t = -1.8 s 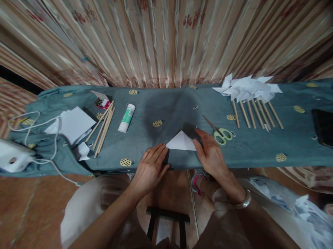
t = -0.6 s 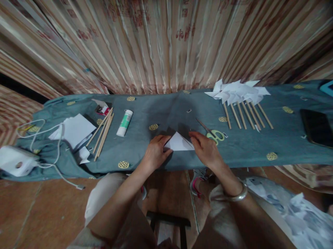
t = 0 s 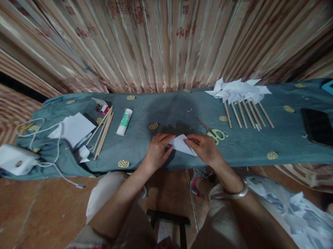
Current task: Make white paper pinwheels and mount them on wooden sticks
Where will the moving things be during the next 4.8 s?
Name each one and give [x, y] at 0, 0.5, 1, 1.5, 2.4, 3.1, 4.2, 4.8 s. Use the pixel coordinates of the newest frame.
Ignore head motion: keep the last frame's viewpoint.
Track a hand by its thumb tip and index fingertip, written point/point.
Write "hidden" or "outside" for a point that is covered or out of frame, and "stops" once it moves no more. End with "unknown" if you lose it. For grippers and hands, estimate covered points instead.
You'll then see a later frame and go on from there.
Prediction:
white paper square: [182, 145] [179, 143] [182, 135] [170, 129] [157, 122] [164, 125] [165, 125] [169, 127]
green-handled scissors: [212, 131] [212, 131] [212, 131] [207, 132] [187, 137] [186, 148] stops
left hand: [172, 146]/[177, 137] [173, 145]/[173, 145] [176, 141]/[175, 140] [176, 136]/[174, 138] [168, 127]/[164, 126] [176, 131]/[175, 133] [176, 131]/[176, 134] [180, 134]/[179, 137]
right hand: [185, 141]/[182, 141] [184, 140]/[181, 144] [188, 135]/[187, 138] [214, 130]/[212, 127] [192, 145]/[188, 137] [181, 155]/[177, 151] [181, 156]/[177, 154] [181, 155]/[180, 154]

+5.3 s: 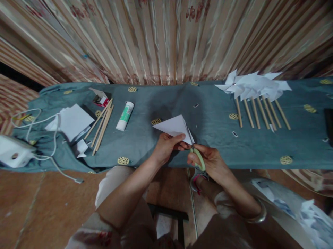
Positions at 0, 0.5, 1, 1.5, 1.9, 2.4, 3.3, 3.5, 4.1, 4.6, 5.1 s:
white paper square: [176, 127] [179, 128] [181, 130] [181, 130] [176, 128] [173, 128] [178, 134] [177, 134] [173, 142] [169, 144] [167, 145]
green-handled scissors: [194, 147] [196, 148] [198, 147] [198, 147] [221, 131] [225, 130] stops
left hand: [188, 136]/[187, 141] [190, 139]/[188, 144] [192, 140]/[189, 146] [193, 141]/[189, 146] [188, 138]/[182, 141] [185, 139]/[179, 144] [185, 147]/[182, 137] [174, 140]/[159, 112] [166, 149]/[170, 149] [162, 155]/[165, 151] [160, 153]/[161, 156]
right hand: [187, 155]/[187, 157] [187, 155]/[189, 158] [188, 153]/[193, 159] [189, 151]/[193, 158] [220, 139]/[229, 130] [190, 138]/[190, 125] [187, 127]/[187, 124] [185, 129]/[185, 124] [190, 144]/[179, 138] [181, 150]/[176, 152] [175, 143]/[174, 144]

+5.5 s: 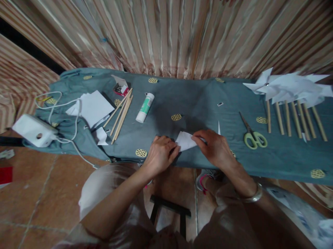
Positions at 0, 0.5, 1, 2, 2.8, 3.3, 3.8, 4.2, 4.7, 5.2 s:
white paper square: [185, 141] [183, 142] [183, 141] [186, 140] [187, 142] [185, 142] [185, 141] [195, 137] [200, 123] [198, 113]
left hand: [180, 147]/[175, 152] [178, 146]/[172, 151] [177, 147]/[171, 151] [185, 157]/[187, 144] [174, 168]/[178, 149] [167, 167]/[171, 150] [171, 163]/[169, 145] [189, 141]/[182, 148] [188, 128]/[178, 138] [182, 116]/[169, 128]
right hand: [193, 137]/[192, 139] [190, 137]/[190, 139] [189, 136]/[190, 139] [189, 135]/[190, 139] [206, 141]/[207, 132] [212, 140]/[204, 136] [206, 144]/[203, 145] [216, 139]/[212, 139] [250, 136]/[252, 131] unknown

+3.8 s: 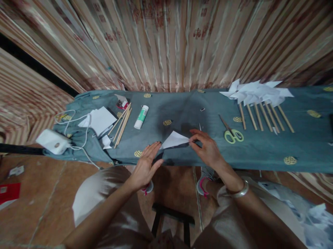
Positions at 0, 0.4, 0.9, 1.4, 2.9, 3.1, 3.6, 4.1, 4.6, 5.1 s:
white paper square: [174, 140] [179, 136] [181, 124] [178, 117] [164, 109] stops
green-handled scissors: [230, 131] [230, 131] [228, 128] hidden [176, 145] stops
left hand: [163, 159]/[162, 145] [174, 138]/[171, 145] [173, 128]/[166, 138] [167, 120]/[159, 130] [157, 107]/[160, 111] stops
right hand: [191, 142]/[189, 143] [196, 136]/[193, 136] [228, 133]/[230, 130] unknown

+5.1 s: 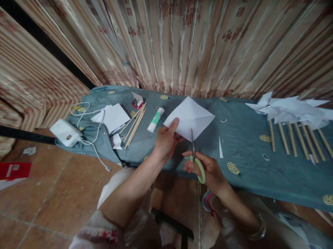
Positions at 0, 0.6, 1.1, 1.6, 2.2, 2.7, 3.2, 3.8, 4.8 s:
white paper square: [189, 119] [188, 117] [187, 117] [191, 121] [193, 122] [194, 122] [194, 123] [185, 119] [207, 137]
green-handled scissors: [194, 156] [193, 156] [192, 156] [195, 155] [195, 154] [197, 154] [197, 154] [217, 153] [237, 140]
left hand: [181, 117]/[182, 120] [180, 115]/[181, 121] [180, 116]/[181, 121] [184, 119]/[183, 122] [185, 120]/[186, 125] [186, 121]/[187, 126] [187, 121]/[187, 126] [179, 117]/[177, 119] [218, 149]/[212, 143]
right hand: [185, 164]/[183, 158] [184, 164]/[183, 158] [184, 163]/[184, 158] [186, 162]/[185, 157] [186, 161]/[186, 158] [187, 161]/[187, 158] [187, 161]/[187, 159] [206, 158]/[206, 155] [219, 142]/[225, 140]

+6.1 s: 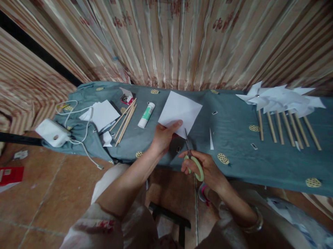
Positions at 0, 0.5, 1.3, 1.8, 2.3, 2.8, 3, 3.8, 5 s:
white paper square: [181, 113] [181, 114] [180, 114] [183, 115] [184, 116] [186, 118] [188, 119] [188, 119] [177, 111]
green-handled scissors: [190, 154] [190, 153] [189, 153] [191, 152] [191, 151] [192, 151] [192, 150] [192, 150] [205, 144]
left hand: [184, 122]/[180, 123] [185, 122]/[180, 122] [184, 122]/[179, 124] [185, 126]/[181, 128] [186, 127]/[183, 126] [188, 128]/[184, 128] [188, 129]/[185, 128] [188, 129]/[186, 127] [181, 122]/[178, 122]
right hand: [181, 160]/[181, 160] [182, 160]/[181, 159] [180, 161]/[181, 159] [181, 160]/[182, 157] [181, 159]/[182, 156] [182, 158]/[183, 156] [183, 158]/[184, 155] [183, 157]/[184, 156] [194, 149]/[195, 149]

